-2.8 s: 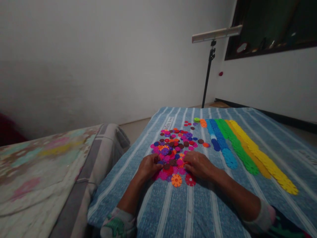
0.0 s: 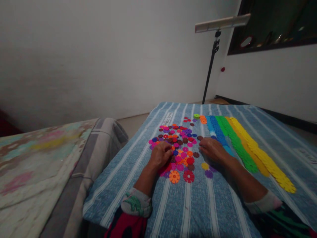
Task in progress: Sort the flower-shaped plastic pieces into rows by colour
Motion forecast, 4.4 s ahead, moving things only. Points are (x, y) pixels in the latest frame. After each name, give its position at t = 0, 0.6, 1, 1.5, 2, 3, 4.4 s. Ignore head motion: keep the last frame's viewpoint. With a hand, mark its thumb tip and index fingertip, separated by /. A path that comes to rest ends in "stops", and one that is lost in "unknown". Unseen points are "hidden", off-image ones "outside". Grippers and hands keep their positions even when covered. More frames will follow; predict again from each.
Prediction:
dark blue flower piece: (176, 153) (176, 153) (176, 152) (177, 152) (177, 152) (200, 144) (209, 145)
left hand: (171, 151)/(172, 153) (166, 152)/(170, 152) (175, 160)/(173, 155) (170, 156)/(170, 156) (161, 152)/(164, 152) (167, 155)/(162, 156) (169, 148)/(169, 153)
right hand: (201, 147)/(202, 150) (189, 151)/(191, 154) (178, 150)/(177, 151) (177, 152)/(176, 153) (179, 154)/(178, 154) (203, 143)/(201, 145) (210, 145)/(209, 147)

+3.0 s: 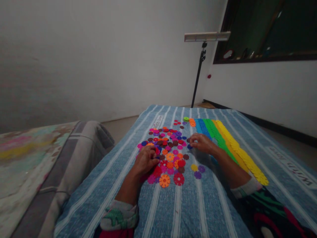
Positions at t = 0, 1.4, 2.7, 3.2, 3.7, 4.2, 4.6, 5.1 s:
dark blue flower piece: (190, 147) (198, 147) (205, 148) hidden hidden hidden hidden hidden
left hand: (157, 160)/(153, 162) (159, 153)/(159, 157) (163, 154)/(163, 159) (149, 151)/(152, 152) (156, 159)/(158, 157) (140, 158)/(141, 151) (146, 161)/(147, 158) (135, 157)/(139, 156)
right hand: (192, 146)/(191, 148) (199, 148)/(198, 150) (208, 147)/(207, 150) (193, 152)/(193, 154) (184, 161)/(184, 165) stops

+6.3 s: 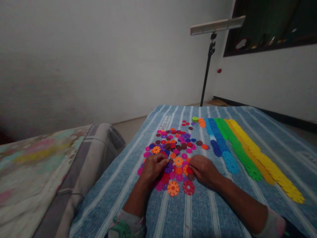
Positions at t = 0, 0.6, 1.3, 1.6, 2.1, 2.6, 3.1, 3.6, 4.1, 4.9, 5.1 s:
dark blue flower piece: hidden hidden hidden (155, 159) (155, 154) (182, 163) (213, 141) (217, 152) hidden hidden hidden
left hand: (168, 160)/(167, 164) (148, 162)/(151, 159) (156, 163)/(158, 160) (155, 160)/(154, 158) (156, 155)/(157, 157) (183, 163)/(184, 166) (176, 159)/(178, 163) (174, 158)/(176, 162) (146, 149)/(148, 147) (151, 148)/(151, 147) (150, 146)/(150, 146)
right hand: (191, 165)/(192, 170) (192, 167)/(193, 173) (193, 168)/(193, 174) (193, 167)/(194, 174) (191, 165)/(192, 171) (187, 164)/(184, 167) (214, 146)/(214, 151) (220, 149)/(220, 155) (210, 151)/(209, 154) (202, 159)/(202, 164) (200, 157)/(201, 162)

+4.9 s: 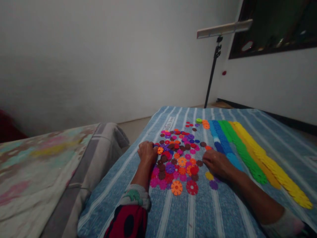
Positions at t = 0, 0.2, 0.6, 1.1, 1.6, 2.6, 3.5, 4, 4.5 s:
dark blue flower piece: (154, 145) (154, 144) (184, 146) (193, 155) (218, 145) (222, 155) hidden hidden hidden
left hand: (155, 147)/(155, 147) (154, 146)/(154, 146) (182, 151)/(181, 155) (192, 158)/(192, 162) (184, 153)/(185, 154) (161, 143)/(162, 143) (162, 157)/(162, 158) (165, 153)/(165, 151) (162, 153)/(163, 151)
right hand: (205, 160)/(206, 165) (204, 158)/(205, 163) (195, 158)/(193, 156) (194, 159)/(191, 161) (219, 143)/(217, 147) (223, 151)/(222, 156) (201, 163)/(203, 168) stops

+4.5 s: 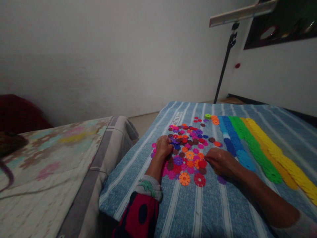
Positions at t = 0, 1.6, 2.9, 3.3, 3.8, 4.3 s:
dark blue flower piece: (171, 140) (231, 150) hidden hidden hidden hidden
dark blue flower piece: hidden hidden (177, 144) (194, 149) (207, 154) (230, 152)
left hand: (170, 146)/(170, 144) (170, 142)/(173, 143) (176, 147)/(175, 149) (191, 149)/(190, 152) (199, 154)/(197, 157) (196, 152)/(194, 155)
right hand: (208, 158)/(209, 164) (236, 147)/(234, 152) (220, 151)/(221, 155) (209, 151)/(206, 152) (209, 152)/(210, 157) (236, 152)/(234, 156)

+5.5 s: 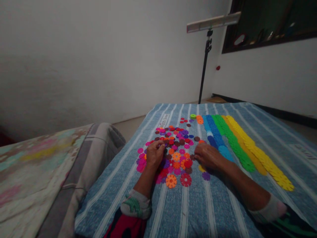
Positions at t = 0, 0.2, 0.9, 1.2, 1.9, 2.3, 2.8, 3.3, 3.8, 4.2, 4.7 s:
dark blue flower piece: hidden hidden hidden hidden hidden hidden (176, 132) (201, 142) (208, 147) (214, 151) (215, 152)
right hand: (196, 155)/(198, 159) (192, 158)/(192, 161) (190, 158)/(190, 162) (190, 158)/(190, 162) (189, 157)/(190, 161) (189, 157)/(190, 160) (189, 157)/(189, 160) (189, 157)/(187, 160) (196, 150)/(196, 156) (241, 133)/(237, 135) (235, 139)/(231, 141)

